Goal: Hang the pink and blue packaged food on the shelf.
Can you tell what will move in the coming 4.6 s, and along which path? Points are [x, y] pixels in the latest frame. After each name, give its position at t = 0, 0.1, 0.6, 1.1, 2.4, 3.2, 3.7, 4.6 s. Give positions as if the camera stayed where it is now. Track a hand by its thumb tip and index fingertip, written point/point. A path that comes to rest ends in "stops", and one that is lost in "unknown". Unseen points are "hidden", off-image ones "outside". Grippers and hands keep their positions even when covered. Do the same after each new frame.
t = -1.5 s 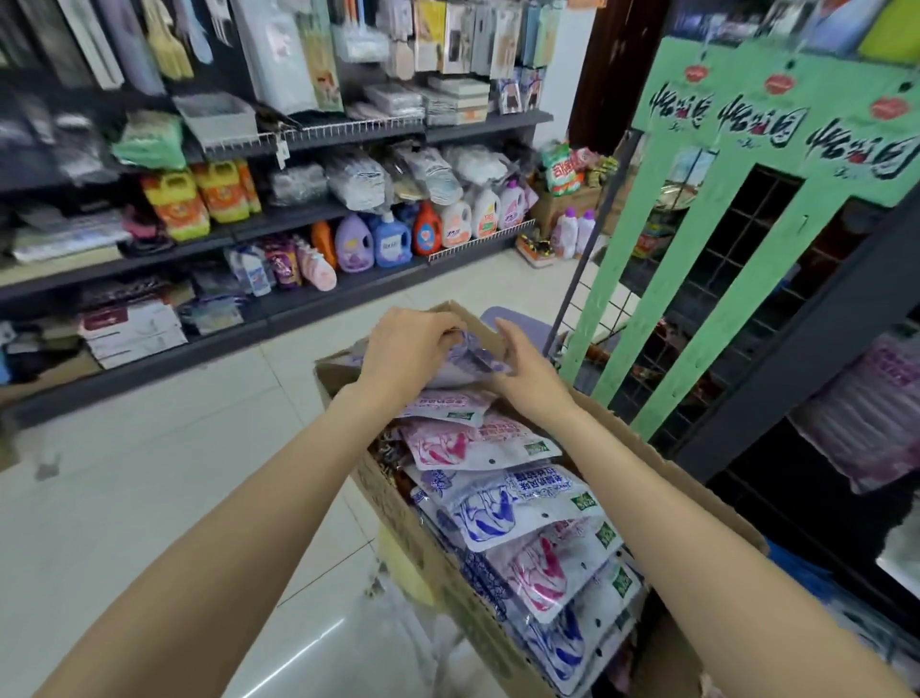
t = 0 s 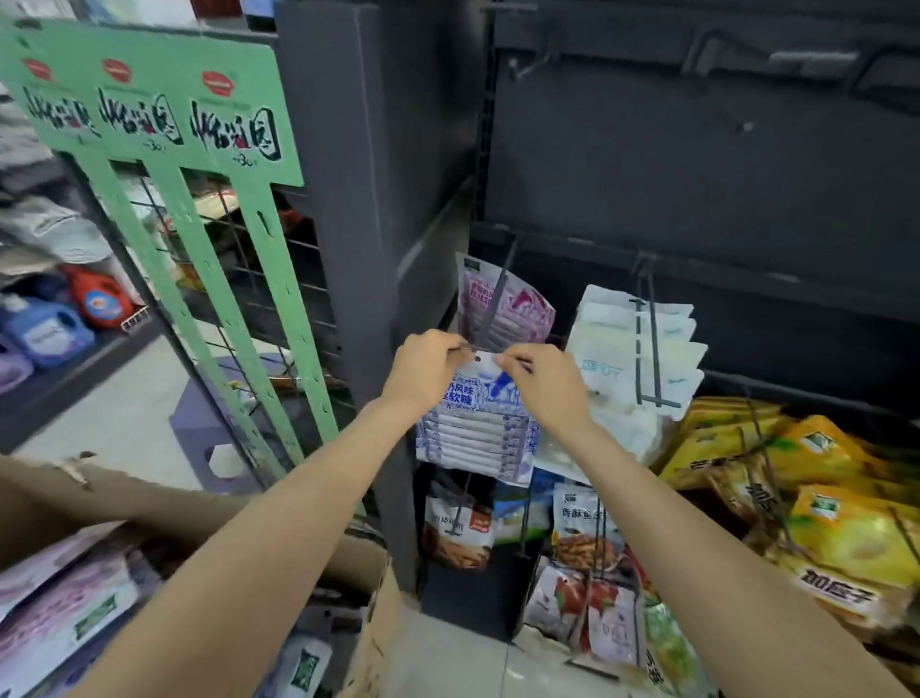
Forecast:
blue and white candy packet: [479, 422] [483, 414] [483, 407] [501, 337] [501, 310] stops
pink and white candy packet: [50, 566] [50, 566] [50, 566] [50, 566] [50, 566] [29, 543] [158, 410] [479, 441]
left hand: [462, 353]/[468, 360] [455, 353]/[468, 350] [460, 340]/[471, 325] [467, 315]/[490, 264] [26, 537]/[22, 520] outside outside [453, 368]/[457, 378]
right hand: [496, 353]/[496, 373] [496, 347]/[495, 365] [513, 334]/[505, 317] [542, 317]/[532, 293] [82, 533]/[88, 491] outside [49, 327]/[50, 339] [505, 368]/[506, 398]

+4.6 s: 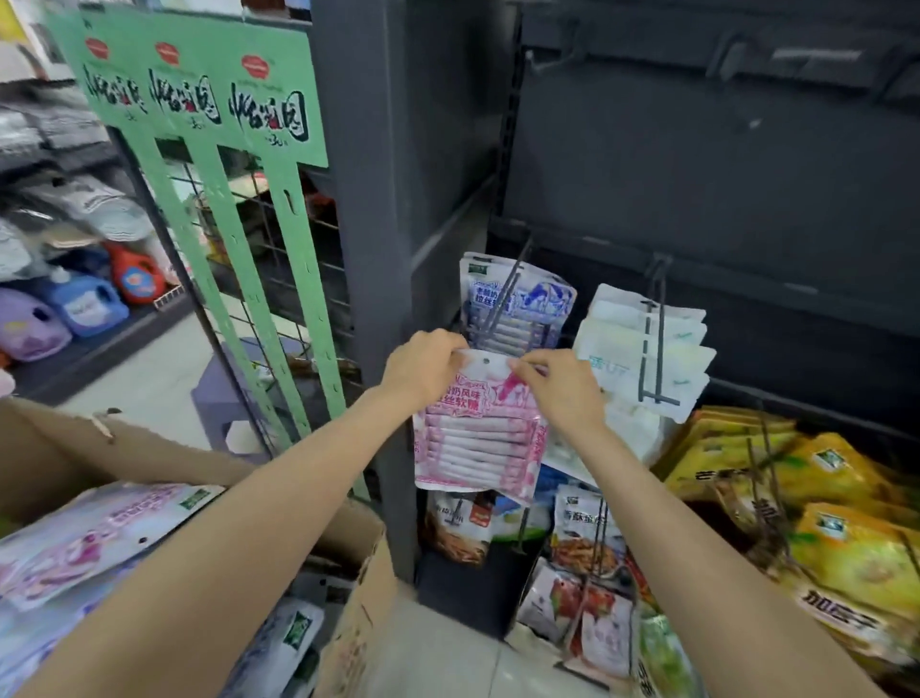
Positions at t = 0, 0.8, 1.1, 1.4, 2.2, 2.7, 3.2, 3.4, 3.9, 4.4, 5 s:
pink and white candy packet: [482, 429] [486, 385] [499, 362] [506, 347] [506, 336] stops
pink and white candy packet: [93, 535] [93, 535] [93, 535] [93, 535] [93, 535] [93, 535] [84, 524] [102, 496] [141, 444] [379, 371] [467, 409]
left hand: [459, 353]/[463, 363] [453, 332]/[468, 299] [479, 324]/[485, 266] [495, 307]/[495, 252] [462, 287]/[473, 280] [124, 450]/[134, 447] [12, 577]/[48, 565] outside outside/[0, 277] [352, 269]/[371, 268] [453, 342]/[459, 347]
right hand: [510, 356]/[509, 385] [537, 326]/[521, 319] [542, 318]/[531, 300] [530, 308]/[543, 276] [511, 271]/[493, 257] [211, 443]/[205, 434] [170, 546]/[134, 503] [111, 508]/[108, 484] [91, 302]/[107, 319] [422, 285]/[420, 300] [500, 349]/[495, 363]

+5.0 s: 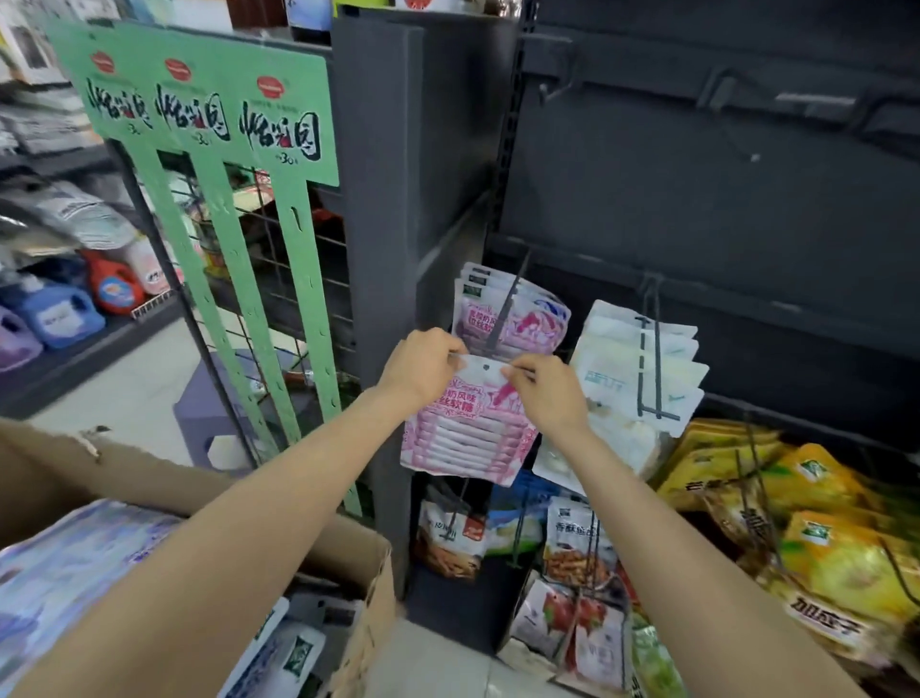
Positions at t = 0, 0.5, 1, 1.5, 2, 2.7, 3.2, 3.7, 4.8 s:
pink and white candy packet: [469, 425] [472, 416] [497, 374] [502, 362] [494, 352] stops
blue and white candy packet: [72, 568] [72, 568] [72, 568] [72, 568] [72, 568] [135, 549] [151, 506] [216, 415] [486, 411]
left hand: [457, 358]/[462, 362] [450, 341]/[465, 342] [468, 329]/[485, 277] [465, 336]/[487, 274] [404, 325]/[416, 318] [75, 636]/[72, 609] outside [78, 285]/[116, 257] [466, 353]/[477, 349]
right hand: [503, 365]/[497, 378] [507, 349]/[503, 354] [546, 333]/[528, 325] [546, 316]/[532, 300] [450, 314]/[432, 304] [176, 595]/[142, 557] [23, 526]/[44, 547] [177, 324]/[191, 348] [508, 350]/[509, 367]

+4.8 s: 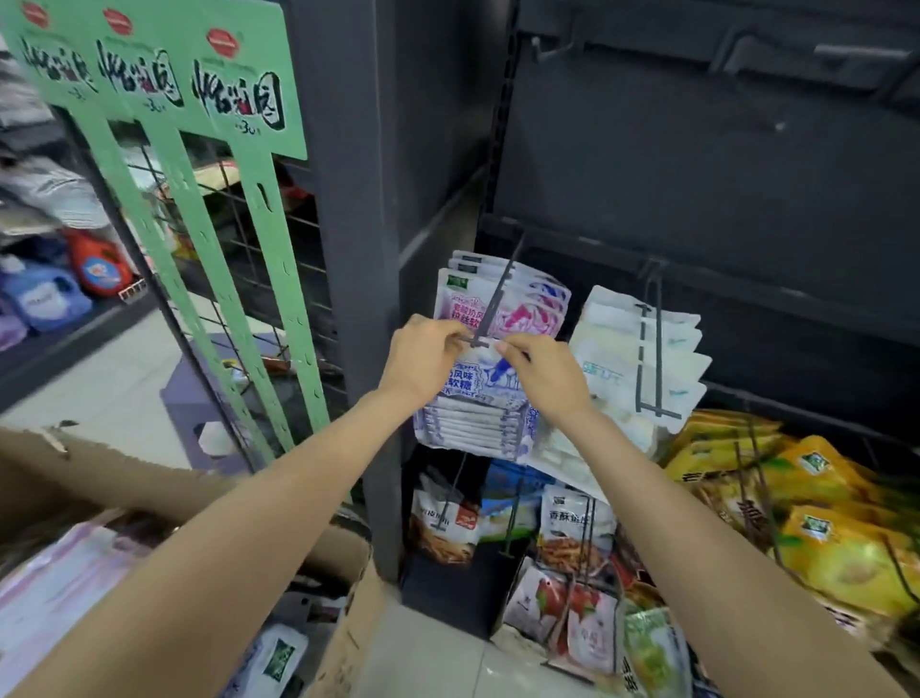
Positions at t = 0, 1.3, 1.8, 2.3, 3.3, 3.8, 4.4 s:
blue and white candy packet: [477, 403] [487, 353] [489, 364] stops
pink and white candy packet: [57, 597] [57, 597] [57, 597] [57, 597] [117, 563] [29, 507] [376, 412]
left hand: [454, 344]/[467, 339] [472, 329]/[494, 260] [442, 297]/[460, 288] [77, 438]/[99, 430] outside/[18, 643] outside [348, 316]/[362, 327]
right hand: [499, 341]/[500, 359] [525, 324]/[537, 264] [487, 284]/[466, 278] [186, 483]/[172, 477] [111, 527]/[121, 505] outside [400, 332]/[415, 374]

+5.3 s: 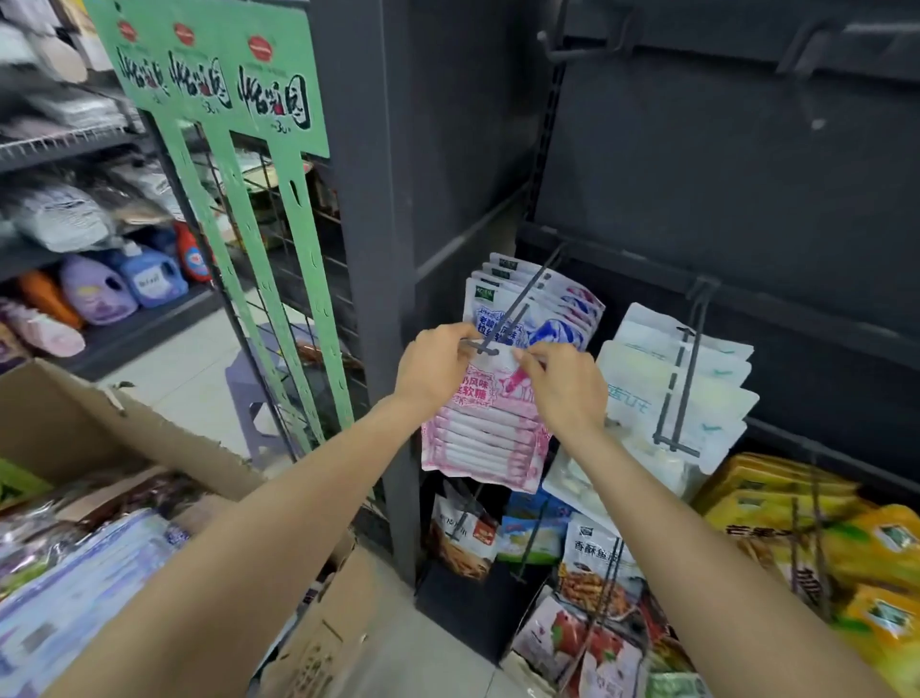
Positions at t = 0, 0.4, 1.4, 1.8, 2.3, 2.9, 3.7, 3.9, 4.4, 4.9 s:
pink and white candy packet: [486, 420] [501, 387] [487, 393] stops
blue and white candy packet: [79, 597] [79, 597] [79, 597] [105, 681] [118, 669] [29, 512] [103, 380] [291, 427] [457, 442] [485, 420]
left hand: [459, 348]/[477, 340] [458, 343]/[498, 283] [223, 415]/[240, 411] [114, 650]/[124, 552] [100, 625]/[123, 564] outside/[69, 488] [191, 221]/[209, 209] [349, 300]/[350, 295] [478, 367]/[475, 366] [465, 350]/[483, 337]
right hand: [522, 346]/[524, 368] [563, 351]/[546, 313] [259, 426]/[250, 423] [160, 583]/[190, 550] [143, 606]/[219, 577] [85, 472]/[113, 472] [218, 238]/[227, 280] [378, 314]/[379, 329] [497, 373]/[496, 391] [517, 353]/[524, 365]

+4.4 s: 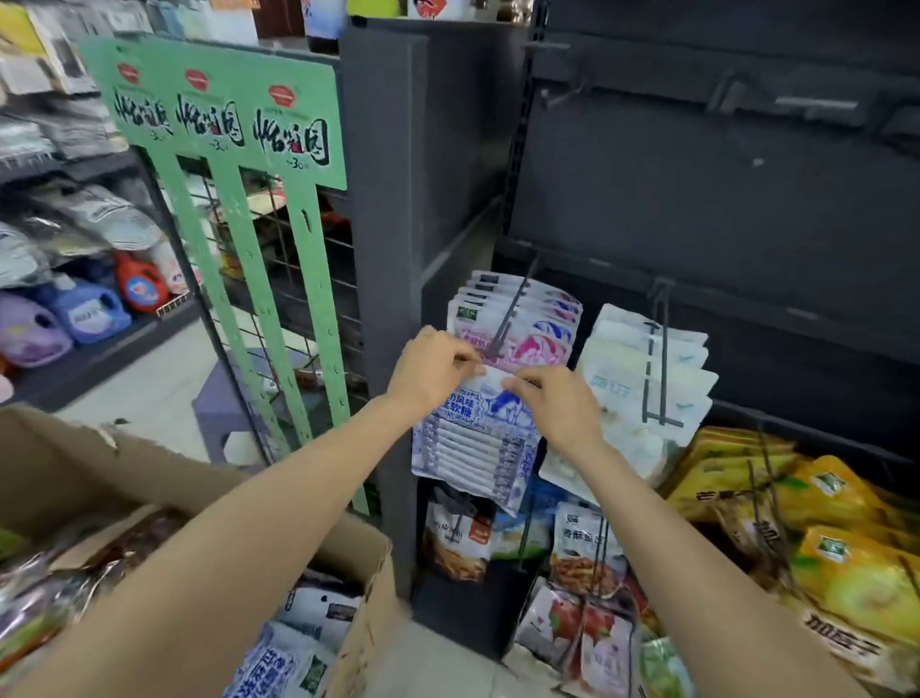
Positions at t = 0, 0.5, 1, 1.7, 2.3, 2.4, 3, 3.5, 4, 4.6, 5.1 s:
blue and white candy packet: [477, 439] [497, 418] [496, 393] [481, 394] stops
blue and white candy packet: [276, 666] [276, 666] [276, 666] [276, 666] [276, 666] [276, 666] [264, 637] [202, 521] [251, 382] [455, 440] [484, 426]
left hand: [487, 370]/[482, 370] [470, 357]/[484, 344] [459, 365]/[484, 301] [437, 335]/[445, 332] [164, 587]/[157, 560] [153, 641]/[143, 574] [136, 621]/[134, 601] [67, 527]/[55, 511] [174, 299]/[139, 310] [424, 370]/[408, 382] [467, 357]/[474, 361]
right hand: [505, 374]/[504, 391] [518, 356]/[523, 366] [539, 360]/[512, 319] [502, 317]/[477, 308] [223, 569]/[220, 555] [214, 608]/[228, 583] [198, 638]/[246, 621] [175, 478]/[154, 490] [230, 283]/[262, 320] [464, 370]/[483, 405] [510, 355]/[509, 371]

